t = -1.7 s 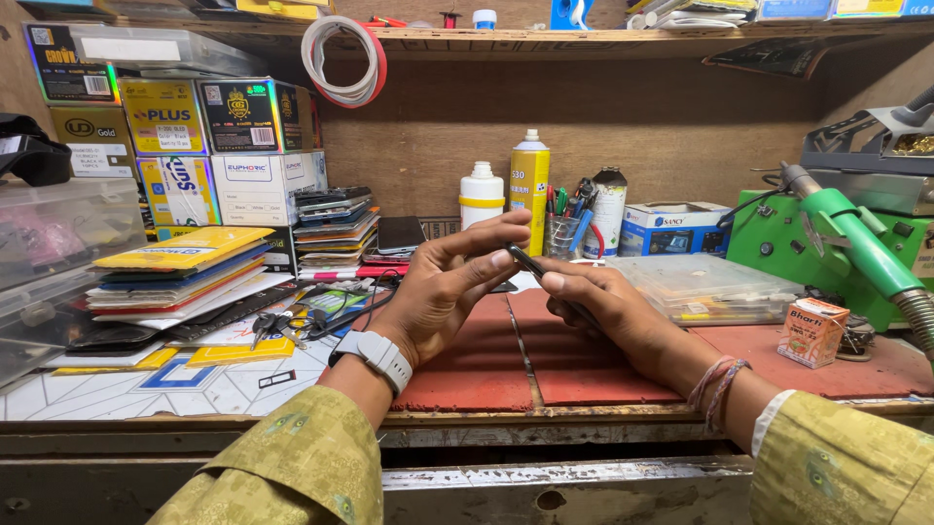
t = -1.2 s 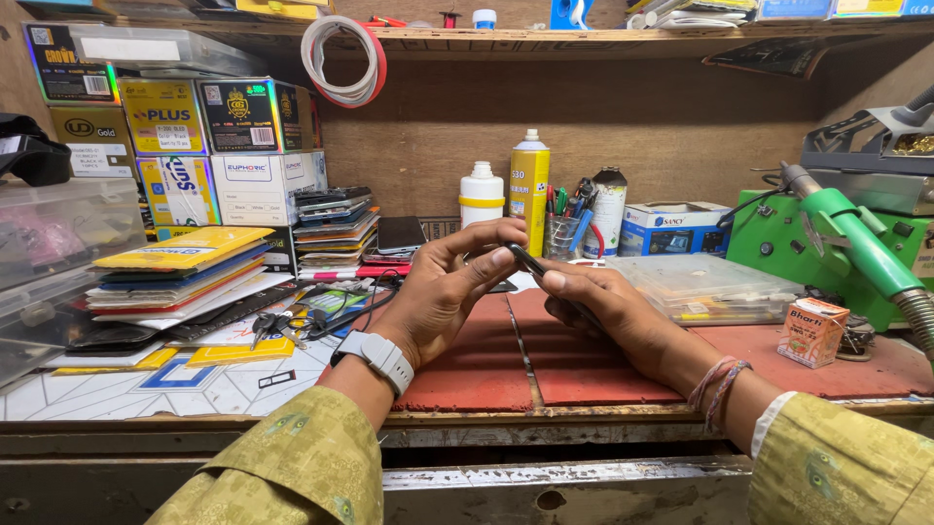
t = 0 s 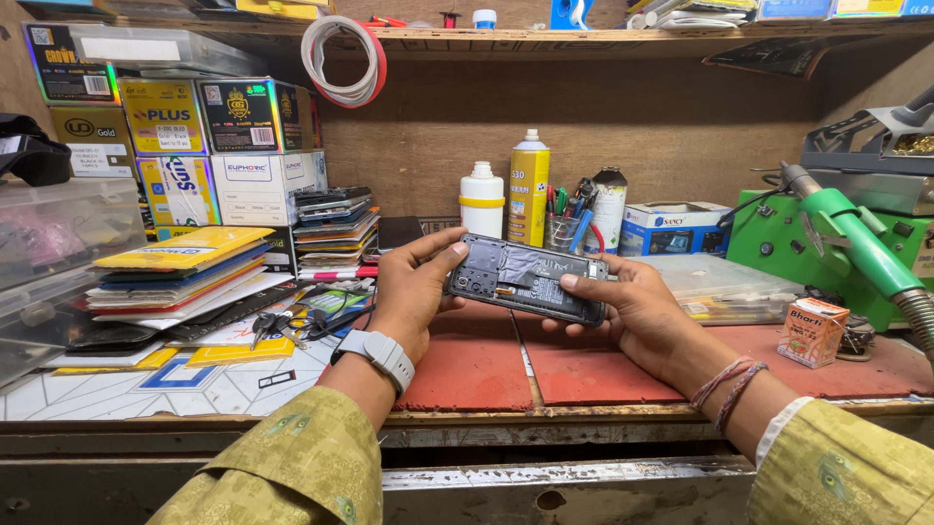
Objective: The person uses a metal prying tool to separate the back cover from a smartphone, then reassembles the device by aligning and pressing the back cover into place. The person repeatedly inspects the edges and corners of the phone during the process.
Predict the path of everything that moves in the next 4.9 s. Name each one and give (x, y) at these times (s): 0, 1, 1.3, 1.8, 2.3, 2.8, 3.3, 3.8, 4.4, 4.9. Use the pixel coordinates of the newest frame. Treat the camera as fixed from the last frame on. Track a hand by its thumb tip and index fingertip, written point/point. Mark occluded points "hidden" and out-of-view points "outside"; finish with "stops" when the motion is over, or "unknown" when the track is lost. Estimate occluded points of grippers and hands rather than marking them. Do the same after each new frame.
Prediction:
left hand: (462, 248)/(467, 231) (462, 245)/(469, 231) (463, 246)/(470, 231) (464, 248)/(469, 232) (464, 247)/(469, 232) (473, 245)/(478, 228) (488, 250)/(492, 228) (471, 251)/(487, 234) (468, 253)/(486, 236) (453, 253)/(468, 246)

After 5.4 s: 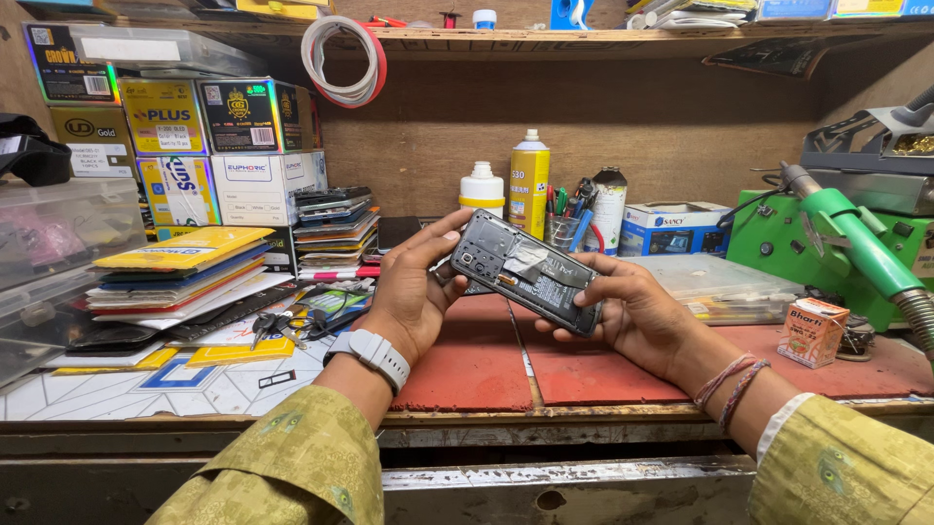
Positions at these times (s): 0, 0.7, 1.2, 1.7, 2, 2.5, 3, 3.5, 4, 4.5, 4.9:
black smartphone with exposed back: (525, 273) (509, 280) (508, 277) (521, 286) (538, 284) (543, 283) (541, 284) (540, 284) (539, 284) (548, 283) (550, 284)
left hand: (453, 237)/(467, 211) (448, 253)/(446, 229) (449, 247)/(451, 224) (467, 250)/(471, 219) (467, 250)/(481, 241) (473, 251)/(492, 250) (470, 247)/(486, 251) (470, 247)/(486, 251) (470, 248)/(488, 251) (481, 250)/(506, 264) (485, 255)/(512, 258)
right hand: (580, 301)/(554, 264) (577, 312)/(525, 269) (572, 306)/(518, 261) (530, 315)/(514, 266) (549, 327)/(539, 255) (553, 329)/(546, 254) (550, 335)/(544, 248) (539, 333)/(542, 248) (536, 335)/(545, 248) (549, 336)/(541, 247) (552, 338)/(543, 247)

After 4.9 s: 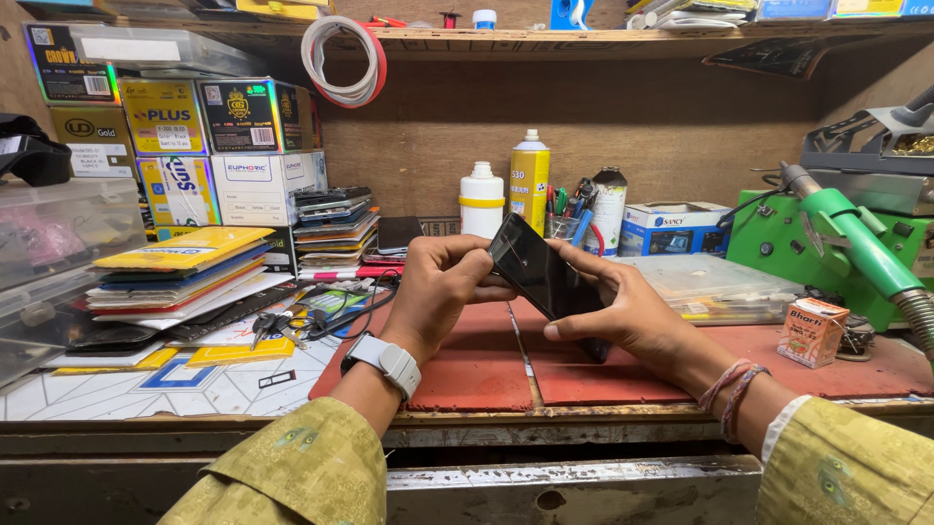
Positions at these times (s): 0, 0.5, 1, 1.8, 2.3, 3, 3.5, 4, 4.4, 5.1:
black smartphone with exposed back: (550, 283) (552, 283) (556, 282) (554, 278) (569, 275) (558, 274) (547, 278) (547, 280) (545, 281) (535, 278)
left hand: (485, 254)/(512, 257) (491, 256)/(520, 291) (512, 272)/(527, 298) (510, 257)/(533, 280) (519, 249)/(534, 271) (496, 242)/(517, 259) (480, 243)/(495, 266) (478, 251)/(496, 266) stops
right hand: (553, 336)/(543, 246) (556, 339)/(546, 246) (564, 339)/(544, 245) (560, 323)/(546, 245) (574, 282)/(539, 257) (560, 310)/(557, 246) (549, 330)/(545, 243) (551, 336)/(544, 246) (554, 334)/(547, 244) (537, 334)/(536, 239)

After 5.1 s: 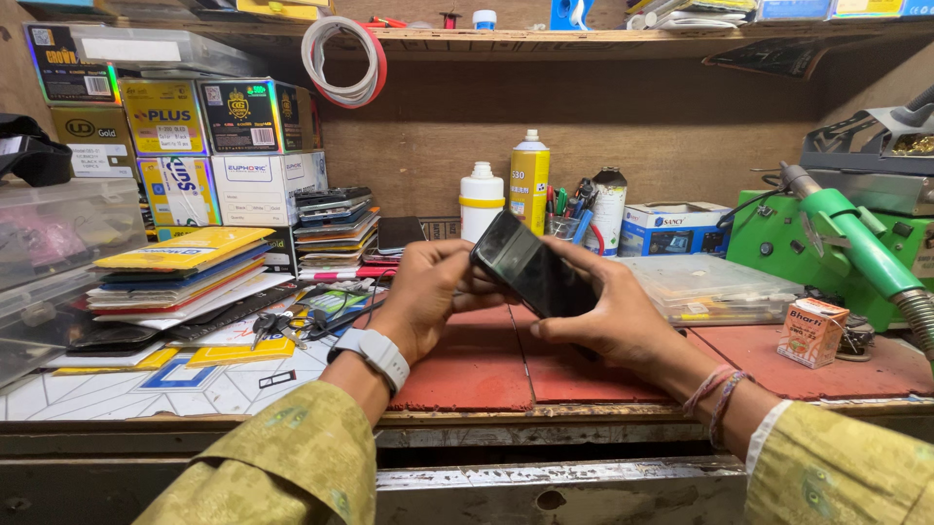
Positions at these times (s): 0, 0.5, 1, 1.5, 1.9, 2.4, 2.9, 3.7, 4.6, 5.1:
black smartphone with exposed back: (537, 279) (538, 280) (537, 287) (537, 305) (539, 310) (540, 311) (561, 284) (573, 283) (573, 278) (476, 260)
left hand: (472, 253)/(497, 262) (477, 229)/(501, 241) (477, 245)/(507, 231) (484, 264)/(496, 268) (488, 281)/(502, 278) (492, 288)/(510, 291) (494, 234)/(525, 253) (524, 303)/(541, 300) (526, 309)/(548, 310) (423, 234)/(439, 240)
right hand: (539, 335)/(538, 239) (533, 326)/(532, 252) (536, 332)/(545, 271) (543, 353)/(539, 291) (549, 351)/(537, 296) (551, 347)/(541, 300) (556, 269)/(546, 270) (553, 246)/(555, 260) (549, 249)/(558, 249) (545, 263)/(548, 266)

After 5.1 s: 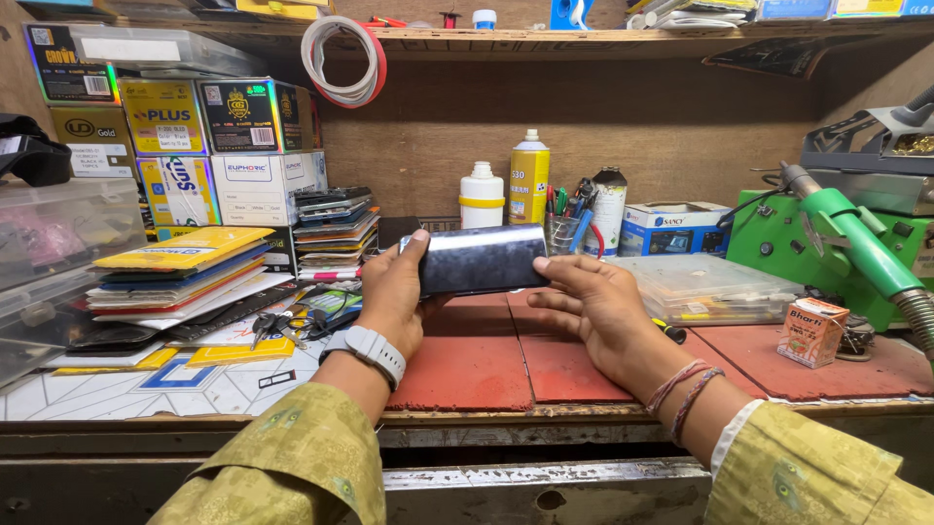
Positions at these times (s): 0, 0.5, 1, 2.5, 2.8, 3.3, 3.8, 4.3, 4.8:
black smartphone with exposed back: (474, 261) (534, 270) (542, 285) stops
left hand: (421, 234)/(438, 241) (494, 247)/(506, 239) (513, 281)/(523, 277) (514, 312)/(517, 302) (517, 316)/(518, 287) (506, 318)/(509, 303) (508, 320)/(518, 293) (503, 319)/(513, 303) (503, 326)/(506, 302)
right hand: (544, 263)/(546, 267) (580, 242)/(577, 243) (576, 257)/(582, 257) (568, 265)/(590, 251) stops

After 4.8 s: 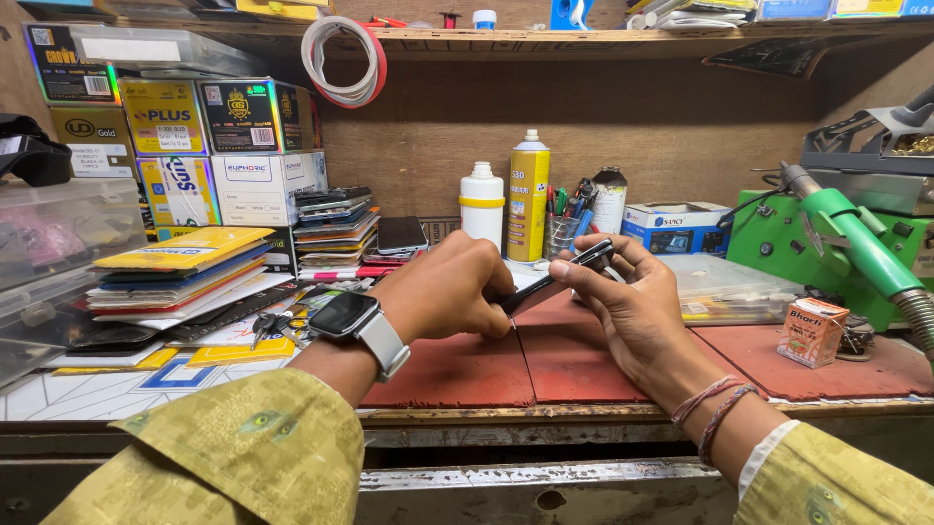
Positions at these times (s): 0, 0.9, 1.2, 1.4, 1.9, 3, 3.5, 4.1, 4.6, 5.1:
black smartphone with exposed back: (541, 286) (537, 284) (527, 284) (525, 287) (521, 292) (520, 292) (519, 288) (516, 290) (528, 281) (540, 295)
left hand: (497, 325)/(501, 300) (548, 300)/(555, 290) (540, 293)/(535, 297) (538, 295)/(533, 298) (529, 311)/(531, 288) (527, 309)/(529, 284) (524, 303)/(528, 274) (520, 305)/(527, 278) (528, 329)/(525, 247) (519, 325)/(531, 254)
right hand: (564, 271)/(583, 243) (564, 274)/(588, 223) (555, 274)/(565, 228) (556, 276)/(568, 234) (549, 285)/(553, 249) (549, 285)/(556, 245) (546, 280)/(554, 241) (542, 282)/(554, 247) (600, 228)/(526, 272) (571, 261)/(532, 287)

